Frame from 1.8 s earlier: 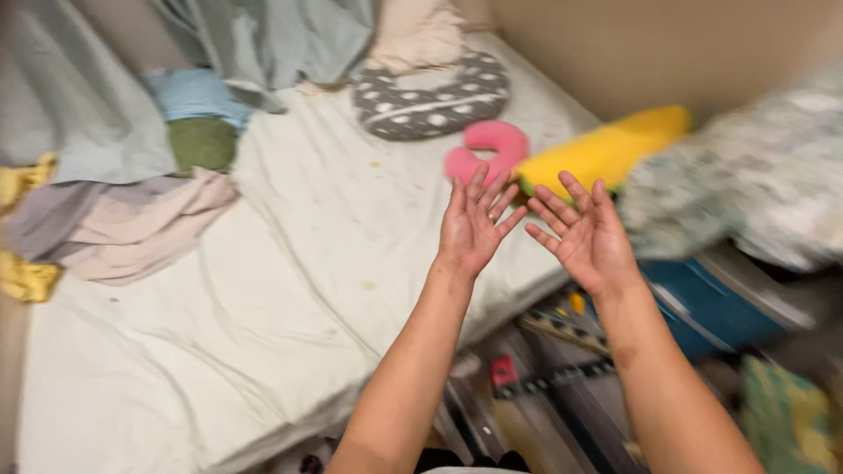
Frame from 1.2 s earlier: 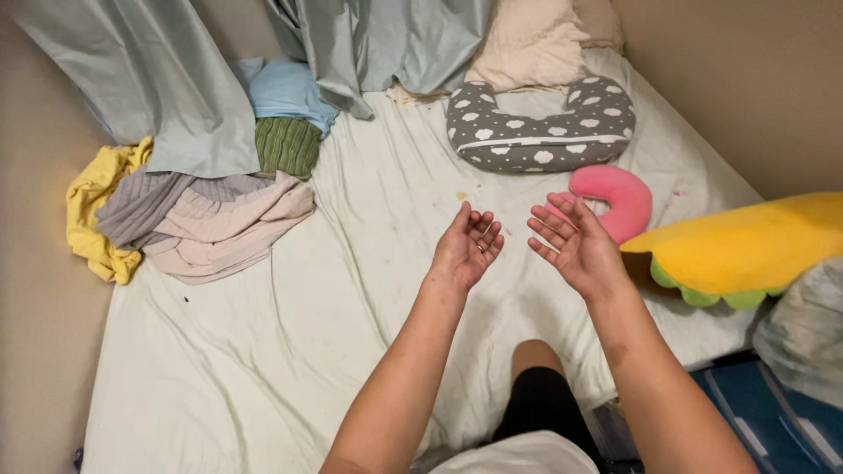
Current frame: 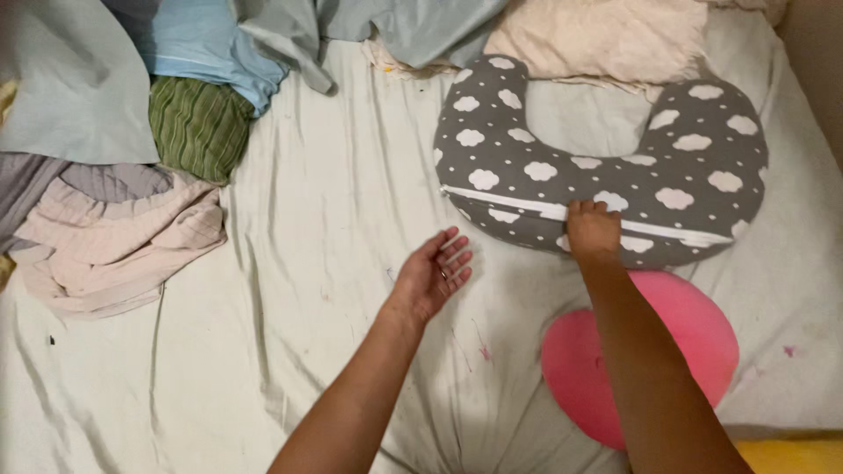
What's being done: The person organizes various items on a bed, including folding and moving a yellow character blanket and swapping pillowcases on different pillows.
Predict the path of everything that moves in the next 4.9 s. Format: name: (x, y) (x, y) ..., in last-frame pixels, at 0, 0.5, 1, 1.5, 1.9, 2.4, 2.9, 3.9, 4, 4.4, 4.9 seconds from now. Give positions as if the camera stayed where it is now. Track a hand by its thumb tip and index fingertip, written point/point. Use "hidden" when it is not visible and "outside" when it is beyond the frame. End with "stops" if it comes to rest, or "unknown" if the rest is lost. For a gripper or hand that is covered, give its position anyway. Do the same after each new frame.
gray cloud-print pillow cover: (595, 204) (586, 230) (437, 389) outside outside outside outside outside outside outside outside
left hand: (442, 234)/(457, 231) (460, 260)/(466, 264) (382, 347)/(393, 312) outside outside outside outside outside outside outside outside
right hand: (579, 220)/(581, 211) (547, 230)/(556, 224) (486, 414)/(485, 405) outside/(401, 458) outside outside outside outside outside outside outside

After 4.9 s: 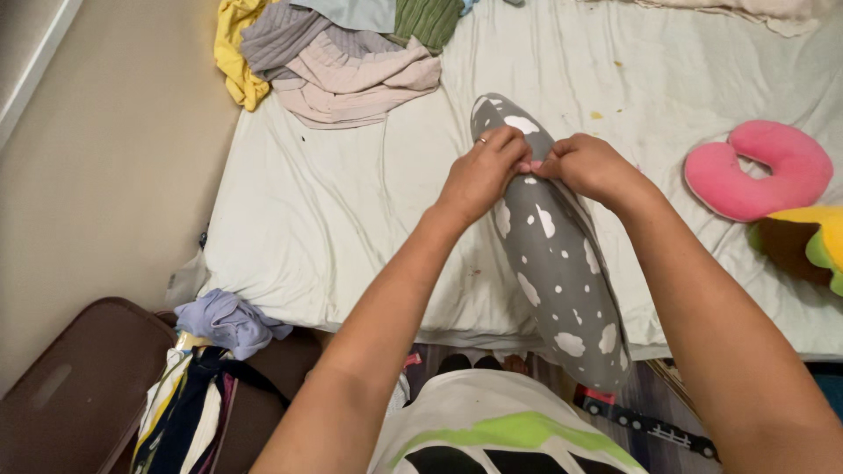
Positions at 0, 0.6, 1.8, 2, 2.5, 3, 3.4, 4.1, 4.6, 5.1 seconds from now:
gray cloud-print pillow cover: (551, 244) (513, 262) (476, 229) (474, 226) (443, 229) (435, 291) (376, 282) (488, 260) (450, 142) (453, 155)
pink-striped U-shaped pillow: hidden hidden hidden hidden (395, 195) (464, 229) (444, 256) (477, 214) (499, 217) (527, 247)
left hand: (528, 166)/(525, 159) (461, 160)/(465, 145) (437, 147)/(416, 177) (419, 150)/(411, 179) (511, 211)/(481, 189) (532, 254)/(534, 225) (524, 188)/(507, 173) (501, 145)/(483, 167) (491, 146)/(489, 161) (513, 188)/(509, 182)
right hand: (538, 172)/(550, 182) (542, 228)/(540, 239) (639, 229)/(647, 240) (632, 218)/(636, 234) (534, 192)/(581, 173) (561, 176)/(550, 184) (527, 197)/(519, 206) (559, 141)/(563, 157) (516, 82)/(532, 114) (510, 171)/(526, 140)

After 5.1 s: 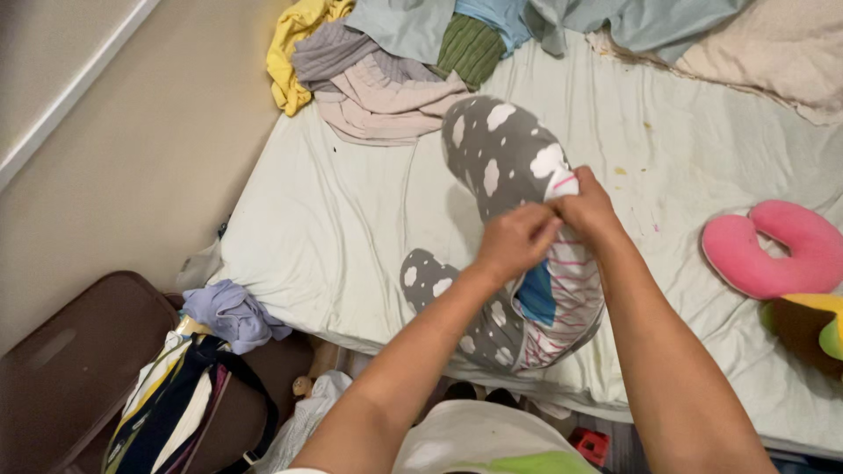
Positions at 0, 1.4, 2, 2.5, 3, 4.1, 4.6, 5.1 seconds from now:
gray cloud-print pillow cover: (501, 184) (468, 257) (460, 207) (430, 255) (469, 213) (469, 213) (469, 213) (468, 279)
pink-striped U-shaped pillow: (556, 283) (550, 240) (608, 222) (593, 242) (577, 246) (605, 272) (615, 281) (648, 283)
left hand: (556, 224)/(553, 218) (464, 173)/(464, 166) (385, 181)/(384, 180) (538, 319)/(526, 234) (534, 315)/(513, 254) (483, 286)/(501, 248) (518, 257)/(526, 245) (554, 236)/(573, 215)
right hand: (551, 209)/(570, 184) (601, 236)/(596, 199) (638, 246)/(677, 208) (620, 175)/(647, 169) (646, 181)/(663, 185) (600, 253)/(594, 246) (643, 281)/(636, 273) (565, 250)/(588, 213)

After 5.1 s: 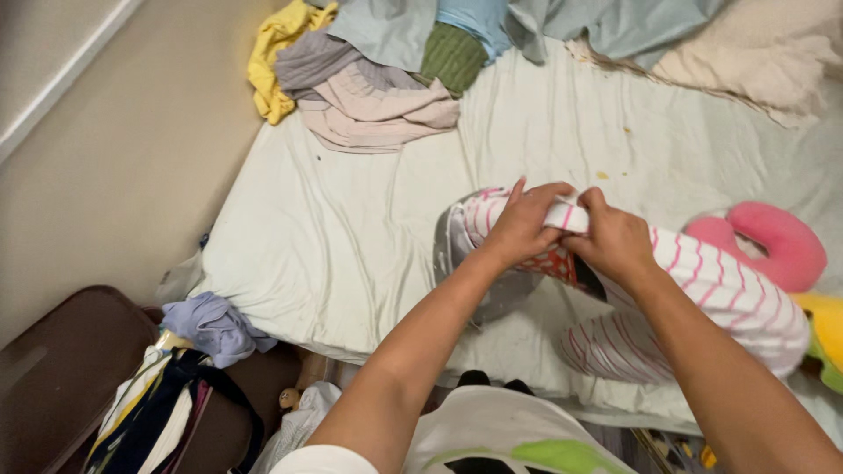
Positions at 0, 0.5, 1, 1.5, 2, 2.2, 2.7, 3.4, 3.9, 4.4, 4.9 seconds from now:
gray cloud-print pillow cover: (468, 270) (479, 242) (469, 261) (473, 253) (471, 252) (464, 245) (448, 243) (582, 258) stops
pink-striped U-shaped pillow: (645, 270) (621, 263) (638, 269) (622, 255) (632, 267) (649, 274) (700, 274) (670, 305) (725, 340) outside outside
left hand: (552, 226)/(571, 205) (465, 155)/(458, 163) (421, 195)/(433, 201) (472, 175)/(483, 177) (457, 186)/(465, 191) (414, 189)/(427, 188) (385, 172)/(382, 178) (556, 222)/(564, 242) (633, 271)/(642, 267) outside outside
right hand: (563, 240)/(585, 202) (600, 233)/(598, 211) (710, 297)/(718, 269) (590, 274)/(633, 204) (557, 258)/(572, 220) (621, 271)/(637, 222) (707, 284)/(736, 248) (574, 301)/(594, 277) (838, 436)/(813, 418) outside unknown

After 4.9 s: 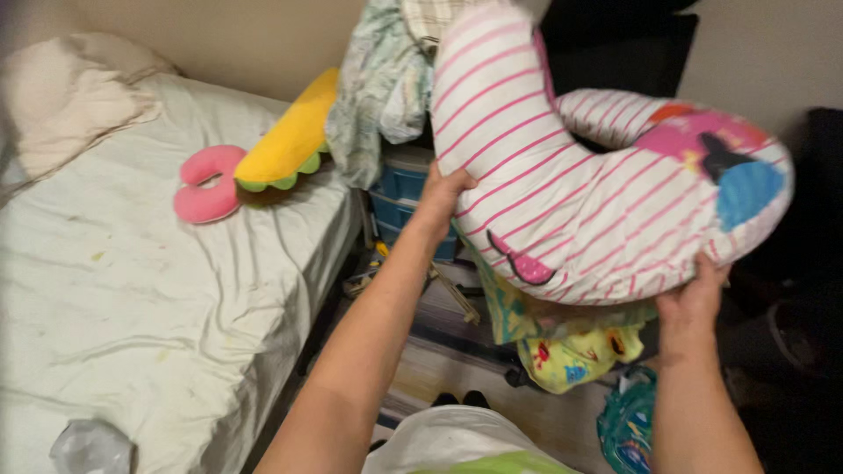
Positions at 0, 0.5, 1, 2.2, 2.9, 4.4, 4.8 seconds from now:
pink-striped U-shaped pillow: (599, 217) (615, 223) (614, 242) stops
yellow taco plush: (290, 138) (290, 138) (290, 138) (319, 172) (298, 161) (470, 146) (631, 100)
left hand: (469, 182)/(454, 156) (543, 204)/(524, 160) (469, 189)/(463, 179) (280, 240)/(285, 251) (264, 207)/(271, 208) (324, 270)/(318, 264) (440, 152)/(437, 146)
right hand: (695, 254)/(707, 235) (634, 256)/(668, 258) (530, 210)/(547, 193) (339, 209)/(335, 217) (339, 198)/(340, 217) (491, 159)/(449, 144) (670, 130)/(630, 93)

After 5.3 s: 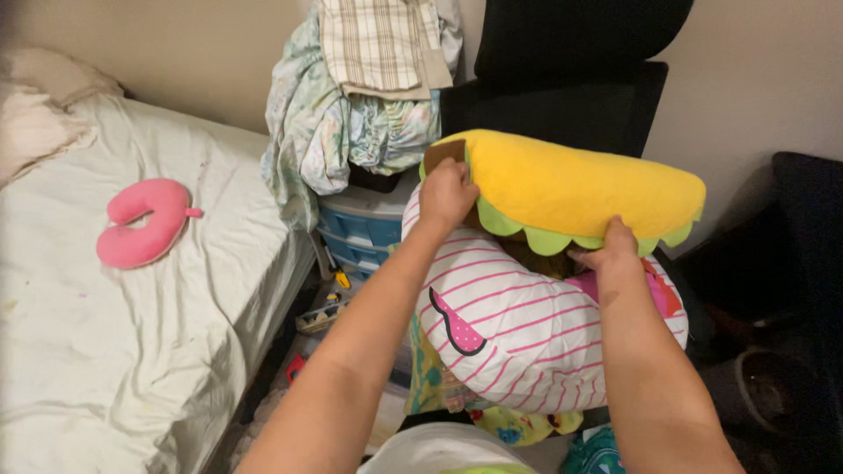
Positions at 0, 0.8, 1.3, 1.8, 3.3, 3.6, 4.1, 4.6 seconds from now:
yellow taco plush: (566, 191) (510, 233) stops
pink neck pillow: (145, 224) (145, 224) (145, 224) (145, 224) (87, 296) (48, 338) (188, 290) (431, 219)
left hand: (471, 187)/(463, 188) (300, 213)/(297, 211) (93, 311)/(109, 312) (47, 303)/(76, 301) outside outside (22, 328)/(74, 308) (314, 208)/(322, 186)
right hand: (621, 217)/(606, 217) (348, 207)/(369, 183) (190, 286)/(208, 269) (161, 261)/(163, 270) (8, 303)/(2, 286) (164, 257)/(188, 252) (230, 260)/(243, 250) (489, 226)/(501, 213)

